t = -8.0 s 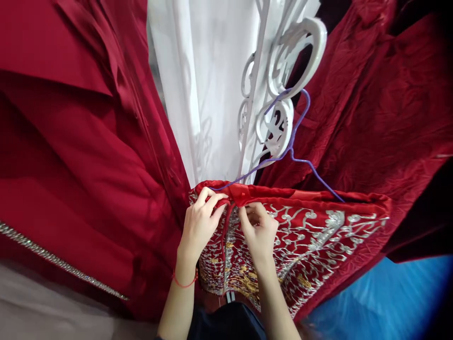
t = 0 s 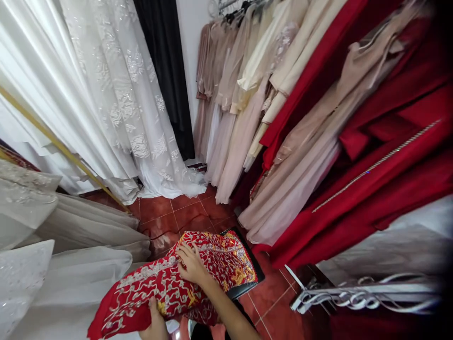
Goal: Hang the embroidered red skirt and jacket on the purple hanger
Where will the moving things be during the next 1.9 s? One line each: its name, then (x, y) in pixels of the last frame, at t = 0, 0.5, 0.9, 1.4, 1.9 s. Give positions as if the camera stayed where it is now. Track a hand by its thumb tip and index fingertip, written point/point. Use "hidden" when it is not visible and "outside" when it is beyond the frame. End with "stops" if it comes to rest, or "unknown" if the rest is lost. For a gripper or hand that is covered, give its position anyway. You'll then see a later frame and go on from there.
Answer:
embroidered red skirt: (180, 279) (221, 282) outside outside outside
left hand: (155, 294)/(146, 303) (259, 290)/(247, 275) outside outside (424, 241)/(401, 242)
right hand: (178, 265)/(173, 255) (266, 301)/(260, 255) unknown

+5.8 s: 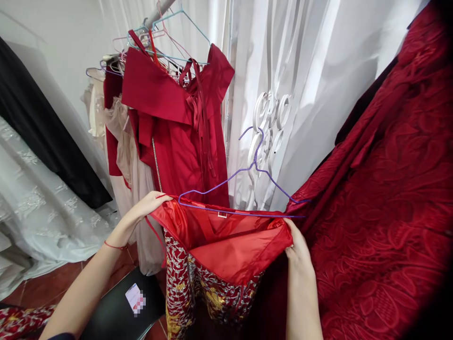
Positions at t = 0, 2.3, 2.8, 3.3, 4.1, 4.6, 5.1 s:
embroidered red skirt: (219, 260) (239, 257) (250, 254) (249, 250) (232, 231) (235, 236) (238, 241)
left hand: (174, 199)/(172, 206) (221, 194)/(216, 195) (212, 192)/(209, 190) (207, 190)/(204, 189) (210, 190)/(209, 182) (189, 178)/(190, 178) (207, 197)/(211, 181)
right hand: (281, 216)/(281, 224) (286, 212)/(284, 214) unknown

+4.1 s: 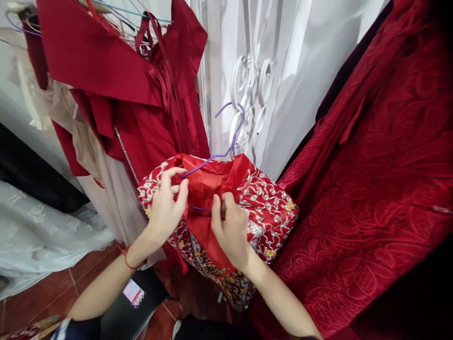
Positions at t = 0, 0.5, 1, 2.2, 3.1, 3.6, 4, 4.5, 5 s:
embroidered red skirt: (216, 227) (220, 229) (225, 232) (222, 238) (229, 229) (232, 216) (234, 217) stops
purple wire hanger: (226, 161) (236, 158) stops
left hand: (187, 184)/(186, 174) (161, 173)/(165, 171) (188, 191)/(190, 172) (207, 196)/(213, 200) (172, 196)/(176, 194) (191, 229)/(194, 228) (194, 235)/(197, 228) (198, 233)/(199, 234) (197, 232)/(196, 233)
right hand: (217, 197)/(217, 208) (303, 192)/(304, 203) (233, 220)/(241, 200) (211, 188)/(211, 169) (225, 220)/(220, 217) (199, 229)/(198, 228) (197, 214)/(191, 222) (199, 219)/(203, 222) (197, 223)/(197, 231)

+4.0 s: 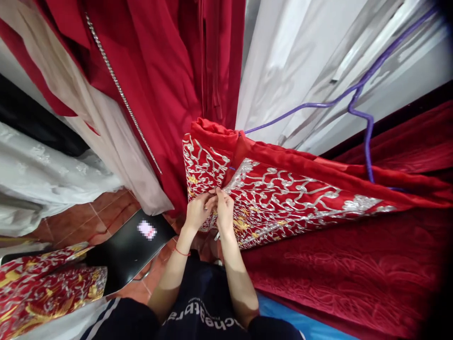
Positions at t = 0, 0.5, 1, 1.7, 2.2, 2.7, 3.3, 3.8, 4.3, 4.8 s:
embroidered red skirt: (262, 194) (266, 196) (265, 193) (261, 190) (251, 189) (255, 195) (253, 200) (250, 195) (256, 194) (257, 193)
left hand: (210, 204)/(213, 196) (214, 203)/(215, 204) (213, 202)/(213, 203) (221, 201)/(222, 203) (220, 194)/(217, 202) (228, 187)/(222, 194) (225, 174)/(223, 187) (223, 188)/(224, 186) (228, 185)/(226, 185) (220, 175)/(217, 174)
right hand: (218, 186)/(208, 192) (219, 191)/(222, 193) (216, 195)/(215, 203) (223, 174)/(215, 178) (237, 151)/(238, 149) (231, 129)/(230, 134) (193, 229)/(196, 219) (227, 192)/(240, 195) (220, 191)/(219, 194) (223, 189)/(223, 185)

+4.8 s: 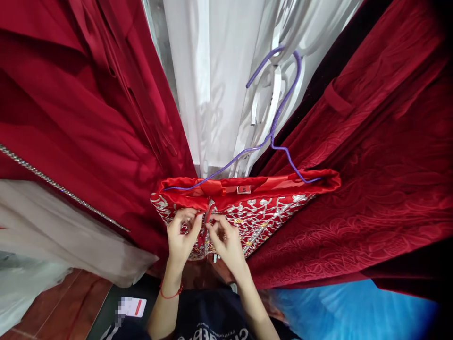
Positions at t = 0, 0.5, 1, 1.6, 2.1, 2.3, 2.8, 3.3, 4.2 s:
embroidered red skirt: (237, 215) (236, 218) (226, 221) (226, 222) (223, 223) (224, 224) (224, 224) (222, 227) (222, 223)
left hand: (200, 215)/(196, 215) (212, 249)/(208, 253) (207, 254)/(201, 261) (208, 255)/(204, 257) (206, 261)/(206, 265) (201, 256)/(205, 258) (207, 262)/(207, 269) (202, 262)/(199, 274) (207, 262)/(202, 274)
right hand: (208, 226)/(206, 222) (199, 250)/(194, 252) (212, 298)/(204, 279) (191, 283)/(185, 280) (216, 232)/(218, 241) (219, 239)/(220, 255) (212, 231)/(218, 253) (212, 229)/(214, 217) (210, 228)/(207, 212)

